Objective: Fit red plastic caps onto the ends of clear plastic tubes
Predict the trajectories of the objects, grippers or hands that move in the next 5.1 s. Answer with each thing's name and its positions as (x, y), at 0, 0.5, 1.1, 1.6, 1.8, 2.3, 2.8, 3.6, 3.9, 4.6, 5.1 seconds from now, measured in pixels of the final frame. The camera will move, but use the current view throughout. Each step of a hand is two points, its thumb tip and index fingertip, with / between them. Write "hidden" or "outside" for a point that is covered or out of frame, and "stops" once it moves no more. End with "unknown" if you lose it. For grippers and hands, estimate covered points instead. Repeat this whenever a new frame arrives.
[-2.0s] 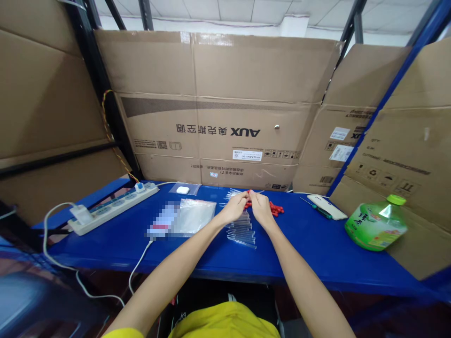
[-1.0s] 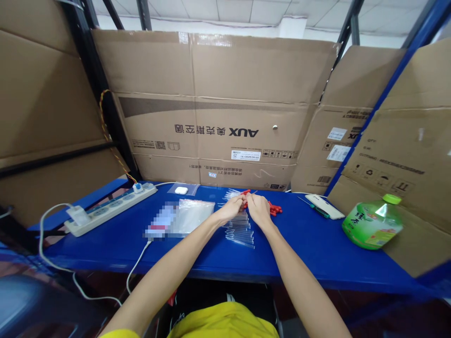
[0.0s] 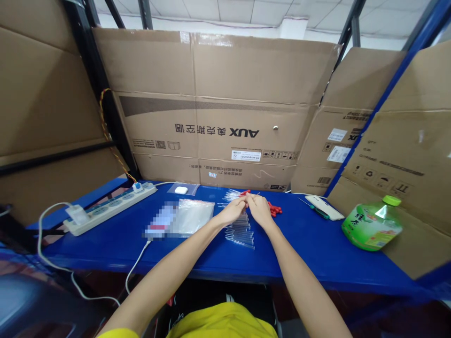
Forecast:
clear plastic tube: (252, 196) (258, 191) (252, 195) (255, 195) (255, 196) (255, 196) (256, 194) (254, 195) (254, 196) (261, 194) (262, 194)
left hand: (247, 205)/(248, 207) (252, 200)/(250, 208) (245, 202)/(251, 201) (248, 204)/(246, 207) (247, 205)/(246, 207) (247, 203)/(246, 206) (248, 203)/(247, 208) (246, 202)/(246, 206) (248, 203)/(245, 206) (255, 200)/(251, 210) (253, 201)/(250, 211)
right hand: (246, 193)/(245, 206) (252, 187)/(252, 202) (247, 193)/(246, 207) (249, 193)/(249, 207) (249, 194)/(249, 206) (249, 193)/(249, 206) (250, 194)/(252, 206) (250, 193)/(249, 206) (249, 193)/(249, 207) (257, 188)/(261, 201) (259, 188)/(261, 201)

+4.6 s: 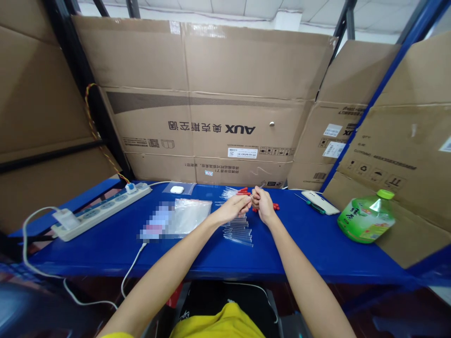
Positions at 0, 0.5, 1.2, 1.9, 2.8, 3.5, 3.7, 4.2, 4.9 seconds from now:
clear plastic tube: (258, 192) (259, 192) (227, 188) (230, 189) hidden hidden hidden hidden hidden
red plastic cap: (251, 196) (250, 196) (217, 185) (222, 187) hidden hidden hidden hidden hidden
clear plastic tube: hidden hidden hidden (236, 215) (235, 195) (231, 191) (232, 190) (231, 189) (234, 186)
red plastic cap: hidden hidden hidden hidden hidden (271, 201) (269, 194) (245, 186) (233, 185)
left hand: (253, 198)/(248, 208) (250, 199)/(247, 209) (223, 184)/(222, 182) (222, 187)/(220, 187) (239, 195)/(240, 195) (233, 199)/(237, 199) (232, 199)/(237, 198) (225, 195)/(229, 191) (233, 190)/(235, 188)
right hand: (254, 186)/(259, 198) (256, 186)/(258, 199) (241, 202)/(242, 202) (237, 217)/(237, 215) (257, 195)/(257, 193) (270, 201)/(273, 203) (266, 194)/(266, 195) (246, 188)/(245, 186) (235, 188)/(235, 181)

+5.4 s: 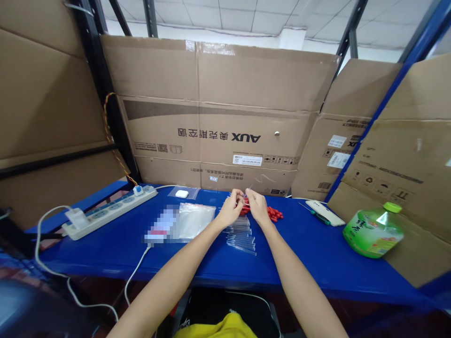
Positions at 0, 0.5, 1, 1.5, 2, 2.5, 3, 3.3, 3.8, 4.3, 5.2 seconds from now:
red plastic cap: (241, 196) (243, 198) (241, 197) (248, 199) (248, 203) (244, 199) (242, 199) (242, 198) (244, 202) (241, 199) (247, 202)
left hand: (242, 201)/(244, 197) (241, 202)/(246, 203) (240, 201)/(249, 199) (250, 199)/(247, 208) (252, 204)/(246, 214) (245, 201)/(244, 206) (241, 202)/(244, 207) (240, 202)/(241, 205) (244, 205)/(242, 209) (242, 204)/(243, 206) (247, 203)/(244, 207)

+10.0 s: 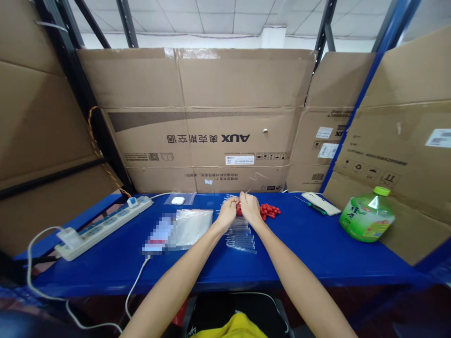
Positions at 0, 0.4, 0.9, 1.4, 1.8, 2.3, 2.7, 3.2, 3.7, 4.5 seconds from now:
clear plastic tube: (245, 193) (249, 194) (234, 195) (227, 196) (228, 197) hidden hidden hidden hidden hidden
red plastic cap: (237, 199) (240, 200) (225, 196) (219, 193) (220, 193) hidden hidden hidden hidden hidden
clear plastic tube: hidden hidden hidden (234, 215) (234, 217) (233, 199) (235, 198) (238, 204) (240, 205) (238, 201)
red plastic cap: hidden hidden hidden hidden hidden hidden hidden (270, 204) (269, 194) (259, 192)
left hand: (236, 203)/(239, 207) (240, 200)/(242, 205) (228, 198)/(229, 196) (221, 195)/(222, 193) (223, 195)/(223, 193) (233, 198)/(231, 199) (236, 201)/(234, 200) (234, 211)/(238, 212) (234, 213)/(240, 213) (235, 209)/(241, 205)

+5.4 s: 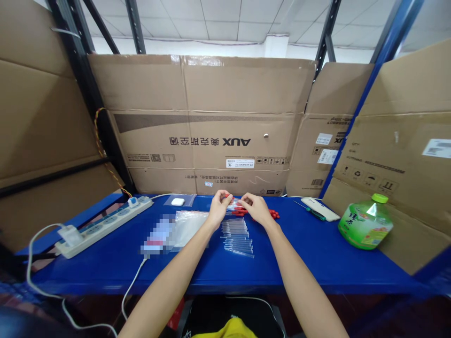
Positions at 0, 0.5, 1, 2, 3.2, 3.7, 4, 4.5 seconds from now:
clear plastic tube: (233, 199) (239, 198) (245, 199) (248, 198) (249, 201) (247, 205) (250, 195) (245, 198)
red plastic cap: (239, 200) (232, 200) (238, 203) (241, 205) (244, 207) (244, 208) (240, 204) (238, 203)
left hand: (233, 196)/(229, 195) (236, 200)/(234, 198) (237, 208)/(240, 213) (244, 206)/(240, 214) (246, 208)/(241, 218) (249, 211)/(245, 222) (241, 207)/(240, 211) (238, 209)/(240, 211)
right hand: (239, 201)/(241, 204) (244, 192)/(243, 206) stops

